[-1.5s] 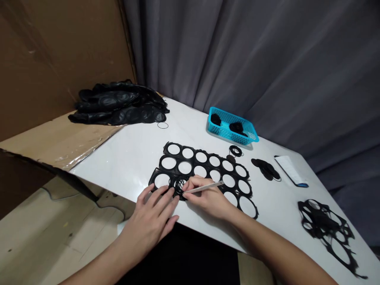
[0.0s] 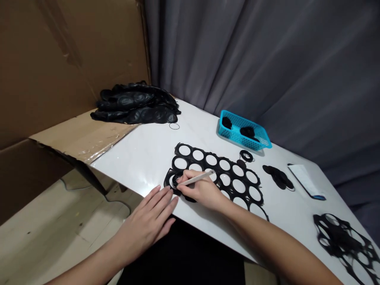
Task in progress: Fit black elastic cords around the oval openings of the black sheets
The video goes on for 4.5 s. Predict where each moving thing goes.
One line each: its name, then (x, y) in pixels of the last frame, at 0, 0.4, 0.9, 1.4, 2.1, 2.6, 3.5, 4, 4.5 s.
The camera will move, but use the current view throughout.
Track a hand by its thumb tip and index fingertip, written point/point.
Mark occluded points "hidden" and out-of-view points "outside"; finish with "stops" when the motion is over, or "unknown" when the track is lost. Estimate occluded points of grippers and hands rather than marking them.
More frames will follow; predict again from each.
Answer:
white pen-like tool: (196, 179) (197, 184) (195, 187) (231, 147) (269, 164) (282, 165) (285, 169) (291, 172) (313, 171)
bunch of black elastic rings: (176, 181) (175, 182) (174, 182) (217, 137) (235, 168) (251, 163) (240, 151) (238, 98) (230, 117)
left hand: (174, 215)/(178, 200) (172, 212)/(177, 201) (171, 210)/(177, 201) (167, 204)/(176, 200) (238, 181)/(247, 155) (254, 156)/(250, 145) (249, 148)/(247, 142) (243, 104)/(240, 101) (236, 117)/(235, 114)
right hand: (179, 187)/(185, 190) (178, 188)/(183, 193) (177, 189)/(182, 194) (216, 144)/(217, 148) (249, 171)/(250, 173) (272, 166)/(270, 169) (270, 168)/(262, 168) (278, 168)/(269, 175) (289, 163)/(287, 171)

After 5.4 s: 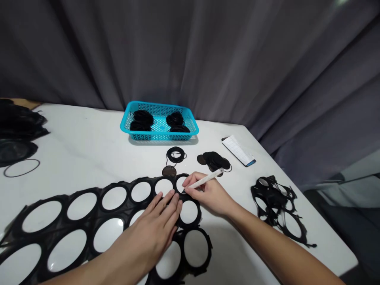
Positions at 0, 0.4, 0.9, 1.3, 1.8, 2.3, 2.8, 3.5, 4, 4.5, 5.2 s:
white pen-like tool: (204, 180) (204, 180) (205, 181) (210, 175) (219, 208) (216, 220) (217, 218) (217, 203) (245, 252) (238, 268) outside
bunch of black elastic rings: hidden hidden hidden (193, 170) (192, 219) (190, 223) (190, 223) (201, 190) (206, 243) (202, 272) (170, 280)
left hand: (173, 225)/(188, 206) (171, 224)/(187, 205) (173, 223)/(186, 206) (174, 224)/(185, 206) (184, 268)/(192, 234) (184, 274)/(195, 243) outside (180, 278)/(196, 254) outside/(198, 282) outside outside
right hand: (186, 189)/(191, 191) (186, 189)/(192, 190) (187, 190)/(194, 192) (205, 170)/(202, 171) (198, 218)/(198, 222) (196, 230)/(197, 235) (196, 228)/(195, 233) (210, 196)/(206, 197) (214, 264)/(220, 263) outside outside

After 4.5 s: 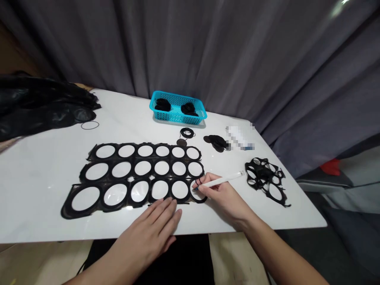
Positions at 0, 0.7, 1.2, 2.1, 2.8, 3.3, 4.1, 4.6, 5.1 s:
white pen-like tool: (220, 181) (201, 193) (220, 149) (195, 171) (204, 136) (211, 131) (192, 148) (203, 130) (176, 139)
bunch of black elastic rings: (198, 183) (178, 189) (203, 148) (176, 168) (191, 149) (190, 134) (175, 149) (190, 130) (158, 147)
left hand: (174, 231)/(181, 212) (167, 226)/(181, 214) (171, 228)/(182, 217) (174, 204)/(177, 185) (171, 194)/(176, 175) (169, 183)/(174, 166) (168, 183)/(174, 166) (169, 185)/(175, 166) (159, 183)/(160, 167)
right hand: (197, 187)/(205, 191) (182, 196)/(186, 202) (207, 150)/(207, 155) (180, 173)/(184, 178) (193, 140)/(196, 143) (194, 134)/(196, 138) (177, 155)/(182, 156) (195, 131)/(194, 134) (159, 147)/(165, 148)

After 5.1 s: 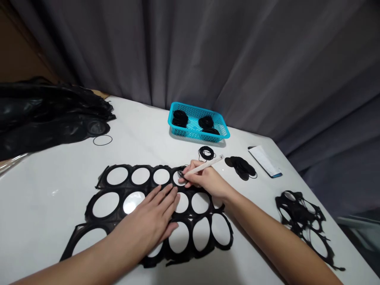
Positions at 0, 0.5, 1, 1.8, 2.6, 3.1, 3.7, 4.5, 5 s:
white pen-like tool: (203, 166) (199, 175) (194, 193) (209, 171) (202, 205) (202, 205) (192, 232) (209, 236) (209, 245)
bunch of black elastic rings: (181, 174) (179, 175) (180, 175) (187, 177) (182, 197) (182, 195) (178, 199) (181, 236) (184, 235)
left hand: (180, 221)/(181, 197) (178, 221)/(181, 198) (177, 221)/(181, 198) (170, 237)/(179, 212) (169, 248)/(179, 218) (167, 245)/(178, 219) (166, 245)/(178, 220) outside/(178, 262) outside/(179, 264)
right hand: (184, 176)/(189, 177) (181, 184)/(189, 187) (185, 183)/(183, 186) (190, 179)/(199, 178) (182, 213)/(189, 219) (182, 214)/(190, 219) (185, 213)/(183, 218) (185, 249)/(193, 256) (186, 255)/(195, 265)

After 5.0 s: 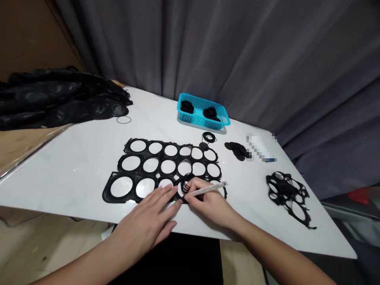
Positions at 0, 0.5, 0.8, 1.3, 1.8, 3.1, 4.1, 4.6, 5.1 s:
white pen-like tool: (205, 189) (205, 193) (206, 194) (202, 206) (218, 149) (179, 231) (185, 164) (185, 165) (185, 171)
bunch of black elastic rings: (187, 183) (186, 182) (186, 182) (186, 184) (195, 155) (162, 190) (166, 167) stops
left hand: (170, 217)/(182, 203) (170, 216)/(183, 202) (170, 216)/(183, 202) (171, 216)/(183, 202) (166, 219)/(179, 206) (155, 221)/(162, 205) (161, 193)/(165, 180) stops
right hand: (188, 195)/(195, 200) (188, 197)/(194, 202) (188, 196)/(194, 202) (186, 203)/(187, 210) (199, 152)/(206, 155) (165, 208)/(162, 212) (168, 173)/(176, 175) (169, 173)/(175, 176) (168, 175)/(174, 178)

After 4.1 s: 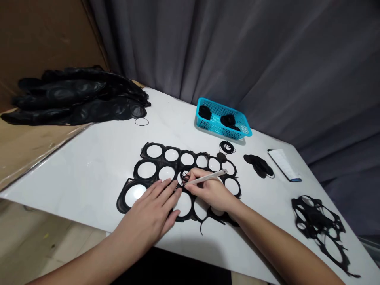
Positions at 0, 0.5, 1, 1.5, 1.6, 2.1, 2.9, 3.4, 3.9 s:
white pen-like tool: (206, 177) (206, 178) (206, 185) (229, 142) (231, 138) (221, 154) (223, 143) (205, 156) (201, 167)
bunch of black elastic rings: (185, 177) (185, 177) (184, 177) (216, 140) (211, 145) (198, 161) (203, 148) (195, 151) (192, 151)
left hand: (179, 207)/(182, 191) (178, 208)/(184, 191) (176, 208)/(184, 191) (174, 207)/(182, 192) (174, 208)/(182, 192) (196, 173)/(200, 154) (181, 174)/(187, 169) (176, 185)/(185, 169) (175, 185)/(184, 169)
right hand: (187, 185)/(196, 188) (187, 185)/(195, 189) (187, 187)/(193, 192) (219, 140)/(222, 145) (215, 143)/(221, 146) (203, 163)/(211, 164) (203, 147)/(211, 150) (188, 163)/(194, 166) (188, 166)/(190, 170)

